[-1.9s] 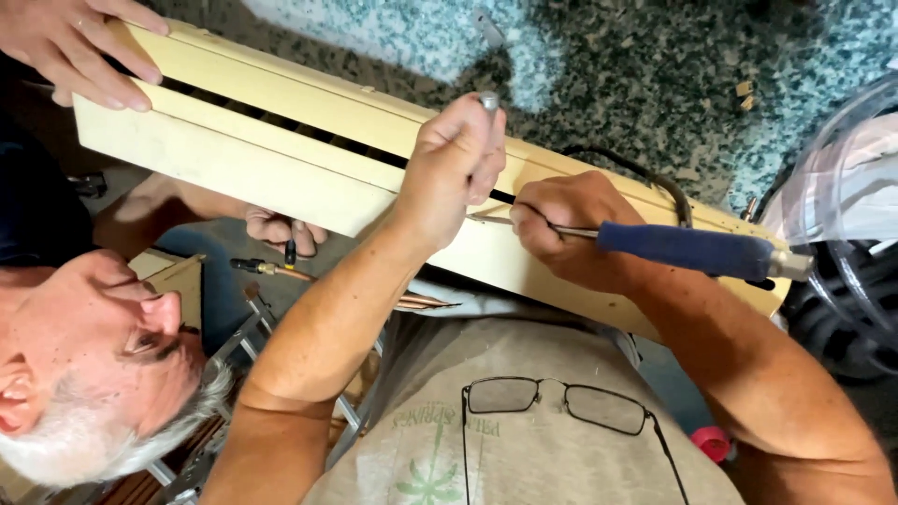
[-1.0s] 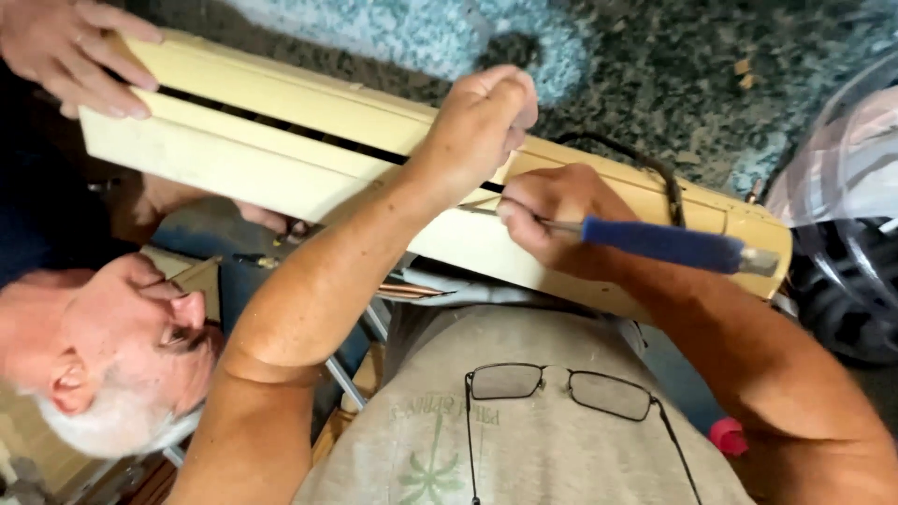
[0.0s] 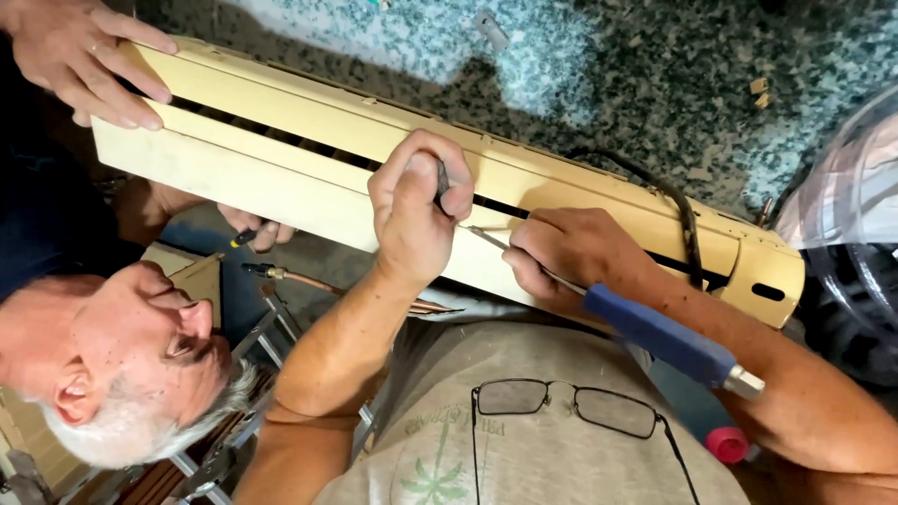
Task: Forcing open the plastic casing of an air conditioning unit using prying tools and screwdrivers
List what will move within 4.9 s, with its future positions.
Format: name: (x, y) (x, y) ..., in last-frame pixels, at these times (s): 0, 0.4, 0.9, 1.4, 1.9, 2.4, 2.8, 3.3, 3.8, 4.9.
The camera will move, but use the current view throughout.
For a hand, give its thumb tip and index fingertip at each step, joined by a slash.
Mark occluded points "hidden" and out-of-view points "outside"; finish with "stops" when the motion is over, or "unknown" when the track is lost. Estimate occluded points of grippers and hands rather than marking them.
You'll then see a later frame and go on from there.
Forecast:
large blue-handled screwdriver: (631, 320) (687, 228) (611, 126) (606, 145) (566, 106) (610, 235) (601, 285) (587, 300) (580, 80) (589, 299)
small gray metal screwdriver: (442, 182) (428, 193) (420, 188) (421, 192) (418, 196) (406, 208) (394, 251) (393, 258) (388, 255) (409, 282)
cream air conditioner unit: (435, 196) (418, 190) (414, 180) (408, 182) (409, 180) (390, 173) (406, 130) stops
left hand: (427, 151)/(467, 185) (400, 170)/(453, 190) (388, 167)/(439, 182) (392, 170)/(443, 179) (390, 174)/(440, 186) (377, 196)/(435, 204) (365, 258)/(424, 242) (351, 288)/(387, 265) (343, 288)/(380, 265) (429, 332)/(396, 309)
right hand: (517, 240)/(529, 263) (532, 202)/(545, 237) (477, 168)/(517, 196) (463, 176)/(514, 198) (458, 186)/(500, 190) (474, 199)/(503, 215) (466, 227)/(490, 236) (457, 237)/(489, 245) (467, 174)/(498, 205) (469, 218)/(500, 226)

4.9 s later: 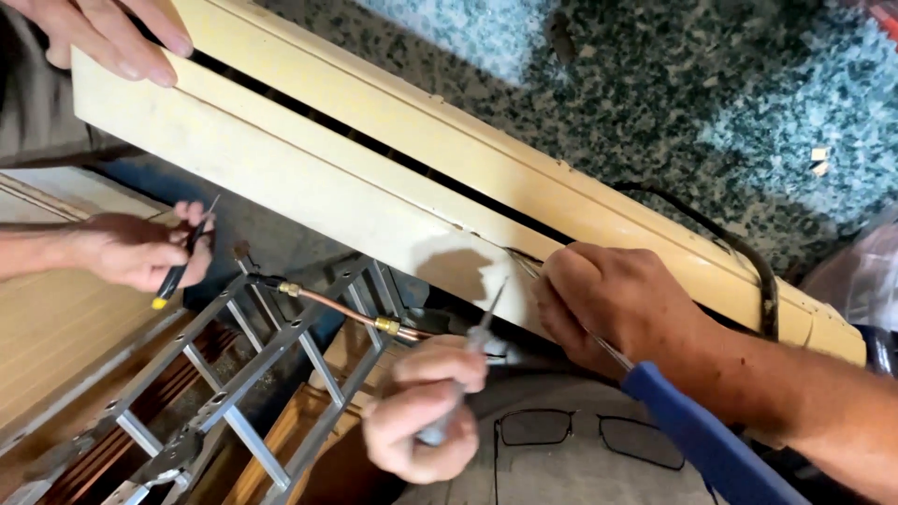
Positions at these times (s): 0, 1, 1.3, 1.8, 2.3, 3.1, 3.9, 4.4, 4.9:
large blue-handled screwdriver: (673, 415) (704, 394) (696, 394) (702, 407) (699, 400) (664, 432) (694, 411) (686, 369) (689, 378)
small gray metal screwdriver: (466, 358) (545, 143) (585, 169) (536, 159) (541, 188) (500, 243) (521, 225) (576, 170) (565, 198)
left hand: (480, 414)/(458, 401) (574, 131)/(557, 156) (610, 173)/(587, 167) (552, 159)/(550, 164) (557, 196)/(554, 188) (511, 274)/(521, 225) (549, 240)/(533, 212) (545, 198)/(613, 164) (544, 204)/(611, 182)
right hand: (535, 285)/(571, 301) (544, 279)/(572, 292) (538, 282)/(571, 294) (543, 282)/(559, 301) (545, 283)/(563, 301) (547, 301)/(553, 306) (536, 285)/(556, 301) (529, 283)/(562, 300) (545, 288)/(581, 324)

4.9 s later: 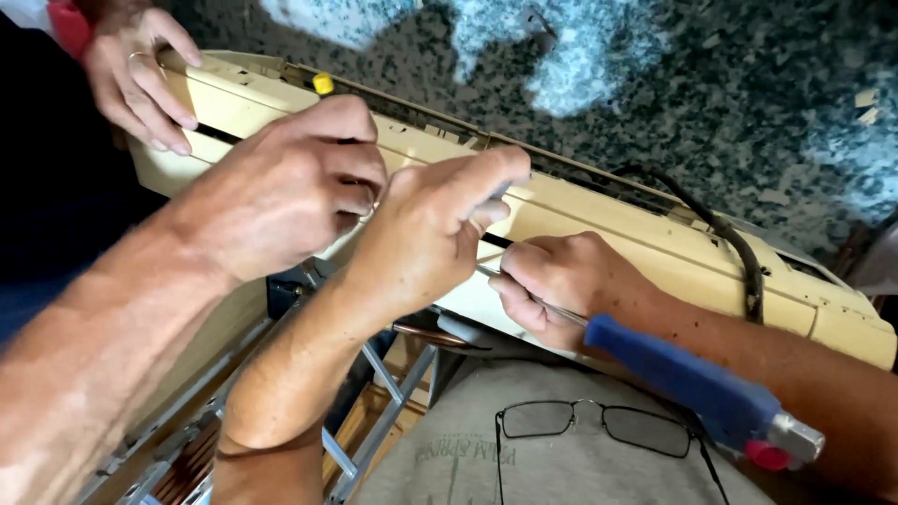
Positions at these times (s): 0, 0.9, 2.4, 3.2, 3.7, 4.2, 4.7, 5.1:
large blue-handled screwdriver: (652, 363) (668, 344) (703, 354) (764, 264) (765, 223) (893, 167) outside outside
small gray metal screwdriver: (494, 194) (466, 168) (468, 169) (458, 157) (432, 151) (541, 341) (738, 492) outside
cream air conditioner unit: (484, 231) (484, 231) (484, 231) (484, 231) (484, 231) (470, 247) (481, 240) (494, 252)
left hand: (482, 201)/(527, 174) (460, 189)/(482, 152) (452, 187)/(482, 140) (461, 170)/(470, 125) (441, 157)/(438, 103) (555, 341)/(547, 312) (761, 472)/(760, 435) outside/(875, 463)
right hand: (507, 280)/(541, 314) (516, 270)/(546, 290) (522, 276)/(548, 310) (593, 230)/(598, 271) (597, 225)/(592, 259) (819, 159)/(778, 172) (835, 356)/(864, 341) (811, 376)/(862, 323)

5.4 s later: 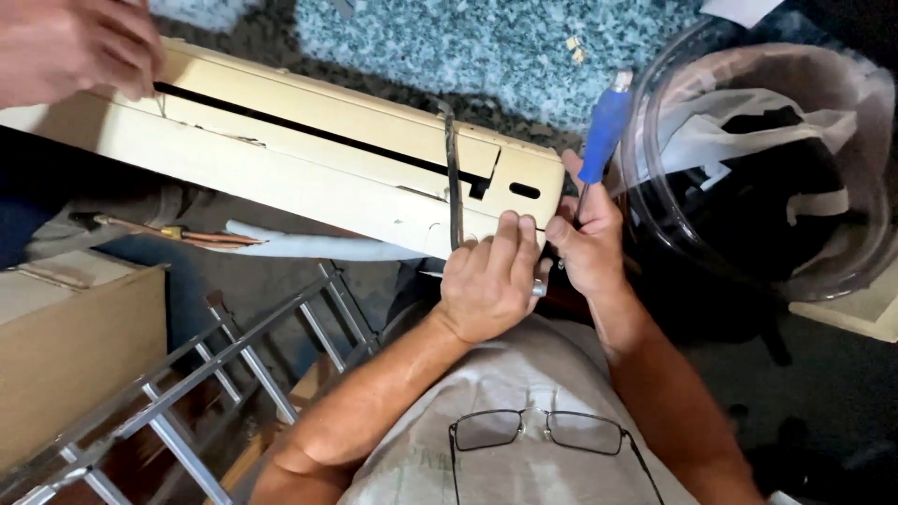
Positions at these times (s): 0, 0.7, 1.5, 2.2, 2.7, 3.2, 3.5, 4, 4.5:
large blue-handled screwdriver: (598, 151) (618, 163) (625, 161) (621, 179) (620, 187) (621, 183) (637, 177) (633, 169) (631, 156)
small gray metal screwdriver: (528, 288) (532, 272) (528, 273) (519, 283) (432, 242) (398, 218) (417, 213) (427, 195) (418, 196)
cream air conditioner unit: (267, 147) (278, 136) (278, 141) (279, 133) (298, 150) (304, 144) (309, 140) (310, 144) (300, 148)
left hand: (544, 260)/(530, 220) (542, 244)/(532, 205) (529, 244)/(528, 205) (537, 251)/(533, 210) (441, 207)/(433, 175) (420, 193)/(425, 206) (440, 211)/(439, 213) (448, 208)/(456, 207) (437, 204)/(440, 197)
right hand: (551, 223)/(564, 155) (567, 200)/(583, 155) (565, 186)/(579, 153) (570, 204)/(567, 213) (582, 210)/(574, 217) (593, 206)/(586, 240) (590, 215)/(582, 207) (596, 198)/(588, 236) (569, 211)/(574, 224)

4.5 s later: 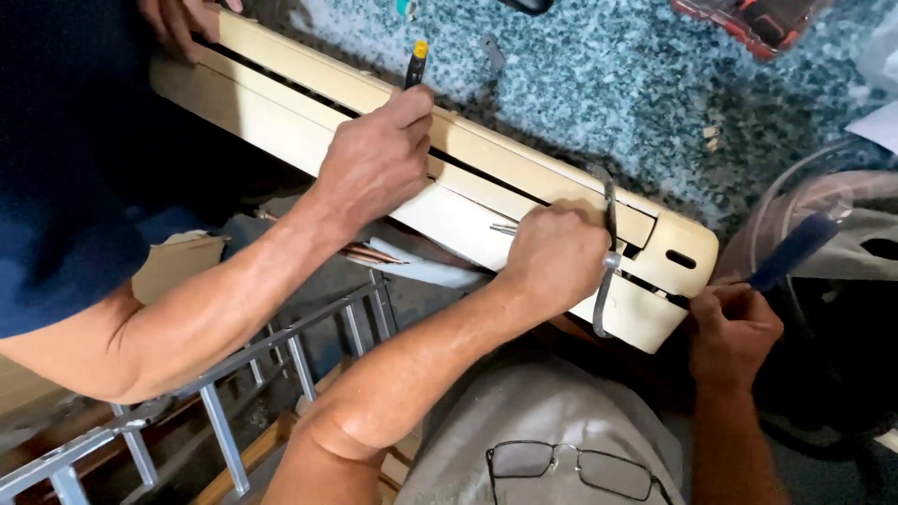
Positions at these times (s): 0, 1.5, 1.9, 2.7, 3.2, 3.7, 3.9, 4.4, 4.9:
large blue-handled screwdriver: (783, 257) (667, 181) (611, 161) (571, 163) (568, 162) (567, 169) (567, 168) (566, 173) (559, 175)
small gray metal screwdriver: (558, 247) (561, 264) (566, 264) (571, 260) stops
cream air conditioner unit: (442, 175) (448, 174) (458, 181) (466, 179) (466, 181) (460, 183) stops
left hand: (576, 259)/(580, 253) (584, 275)/(585, 278) (588, 276)/(592, 274) (587, 273)/(593, 277) (593, 254)/(596, 261) (600, 269)/(601, 274) (596, 261)/(600, 262) (611, 260)/(606, 263) (610, 256)/(609, 263)
right hand: (700, 292)/(703, 306) (659, 172)/(645, 162) (613, 164)/(590, 158) (579, 164)/(587, 188) (583, 169)/(588, 199) (589, 174)/(580, 208) (566, 172)/(576, 202) (553, 180)/(577, 200) (547, 186)/(567, 207)

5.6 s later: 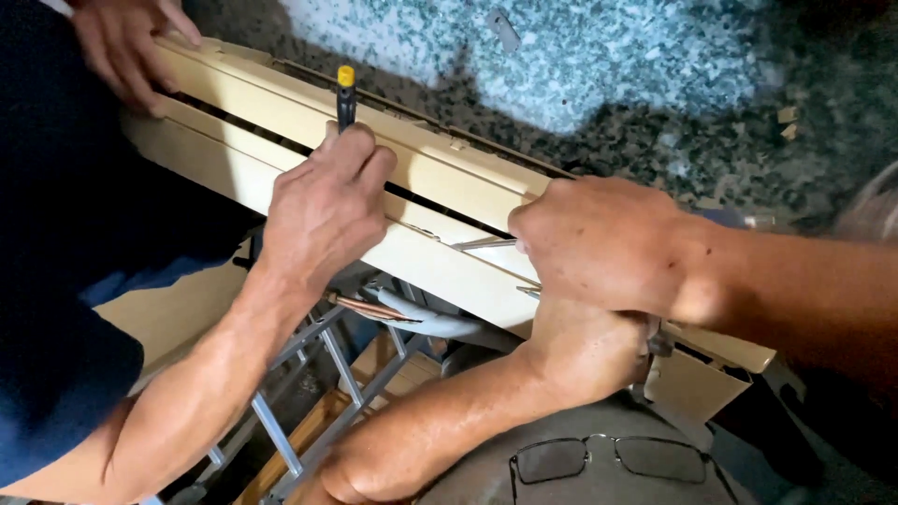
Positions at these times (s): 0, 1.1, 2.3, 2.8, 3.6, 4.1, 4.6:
large blue-handled screwdriver: (568, 236) (553, 245) (590, 256) (523, 202) (518, 209) (644, 278) (578, 337)
small gray metal screwdriver: (592, 318) (531, 298) (550, 290) (539, 281) (550, 277) (620, 297) (699, 319)
cream air conditioner unit: (449, 229) (447, 230) (449, 221) (436, 205) (441, 199) (428, 198) (426, 189)
left hand: (645, 308)/(647, 319) (350, 226)/(371, 221) (339, 133)/(346, 155) (358, 113)/(343, 132) (388, 127)/(367, 134) (350, 102)/(338, 125) (376, 151)/(351, 151)
right hand: (581, 239)/(589, 280) (572, 268)/(567, 273) (636, 277)/(633, 269) (528, 213)/(530, 223) (526, 220)/(532, 247) (532, 254)/(534, 244) (487, 270)/(496, 255)

